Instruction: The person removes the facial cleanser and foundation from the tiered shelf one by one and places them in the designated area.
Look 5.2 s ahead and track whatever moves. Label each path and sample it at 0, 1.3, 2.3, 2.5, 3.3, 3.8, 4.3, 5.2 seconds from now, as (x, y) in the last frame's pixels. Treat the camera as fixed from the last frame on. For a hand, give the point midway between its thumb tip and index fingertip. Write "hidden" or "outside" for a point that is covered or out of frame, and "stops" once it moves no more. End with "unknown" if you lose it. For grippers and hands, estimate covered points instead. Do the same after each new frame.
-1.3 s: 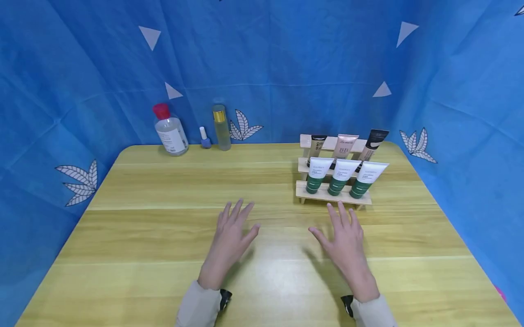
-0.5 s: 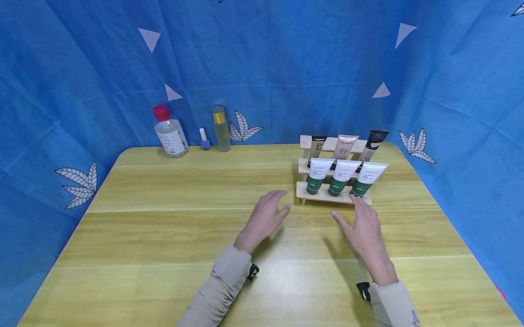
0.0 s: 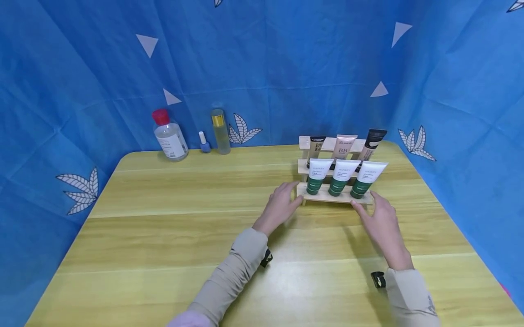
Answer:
white and green cleanser tube: (317, 175) (317, 174) (315, 176) (312, 177) (275, 179) (227, 180) (195, 178) (161, 178)
left hand: (302, 187) (316, 182) (313, 183) (310, 185) (280, 189) (237, 191) (209, 190) (169, 192)

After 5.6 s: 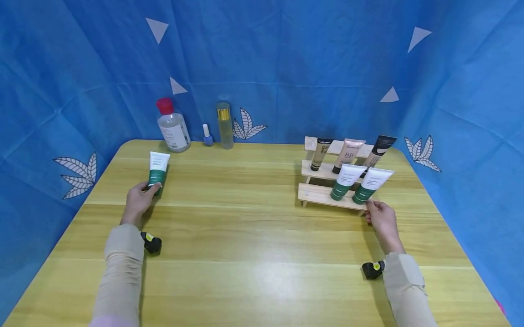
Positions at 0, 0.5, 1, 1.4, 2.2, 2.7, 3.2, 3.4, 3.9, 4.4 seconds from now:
left hand: (159, 181) (154, 181) (154, 181) (153, 181) (153, 182) (167, 172) (230, 168) (257, 169) (298, 177) (328, 184)

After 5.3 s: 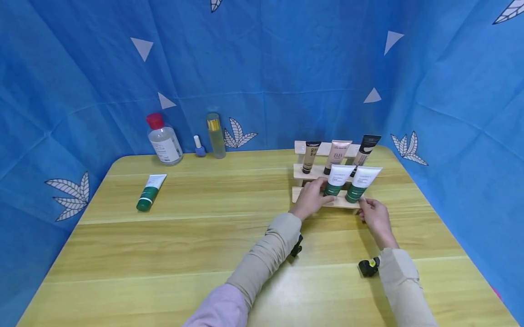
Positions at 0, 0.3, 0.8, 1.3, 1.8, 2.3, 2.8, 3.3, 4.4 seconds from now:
white and green cleanser tube: (337, 181) (336, 182) (332, 186) (328, 190) (328, 189) (307, 186) (295, 185) (266, 179) (188, 180)
left hand: (334, 189) (334, 189) (329, 193) (325, 196) (326, 198) (309, 198) (297, 197) (269, 192) (192, 189)

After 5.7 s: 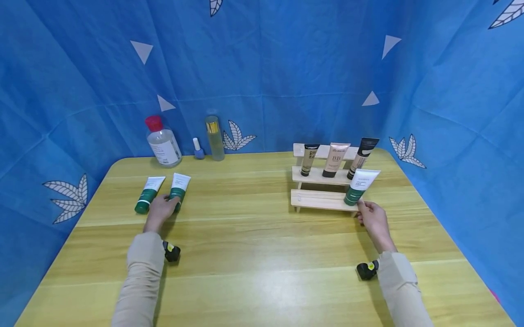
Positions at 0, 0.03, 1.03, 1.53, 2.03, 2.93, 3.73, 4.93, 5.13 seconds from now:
left hand: (176, 197) (176, 197) (174, 198) (173, 196) (190, 188) (269, 188) (316, 193) (350, 192) (354, 192)

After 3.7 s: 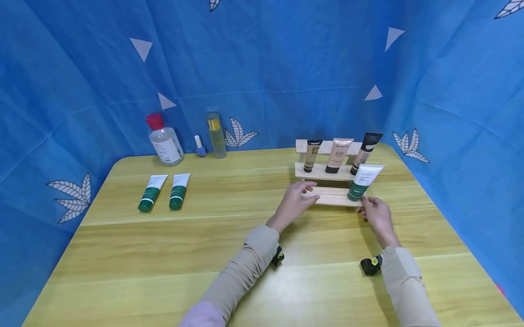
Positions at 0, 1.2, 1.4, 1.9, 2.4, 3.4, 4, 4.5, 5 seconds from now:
white and green cleanser tube: (363, 182) (363, 181) (363, 182) (363, 180) (360, 182) (345, 187) (319, 185) (301, 182) (282, 171)
left hand: (319, 189) (353, 188) (357, 188) (360, 185) (358, 188) (343, 192) (322, 194) (304, 191) (286, 181)

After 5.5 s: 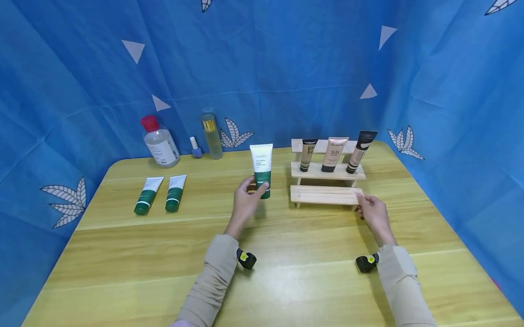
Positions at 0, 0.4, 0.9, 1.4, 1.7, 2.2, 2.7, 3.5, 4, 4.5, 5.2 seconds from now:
white and green cleanser tube: (262, 169) (245, 170) (223, 173) (209, 182) (206, 185) (206, 186) (204, 188) stops
left hand: (266, 179) (249, 178) (226, 180) (211, 187) (207, 190) (207, 191) (204, 189) (200, 190) (200, 185) (223, 178) (263, 171)

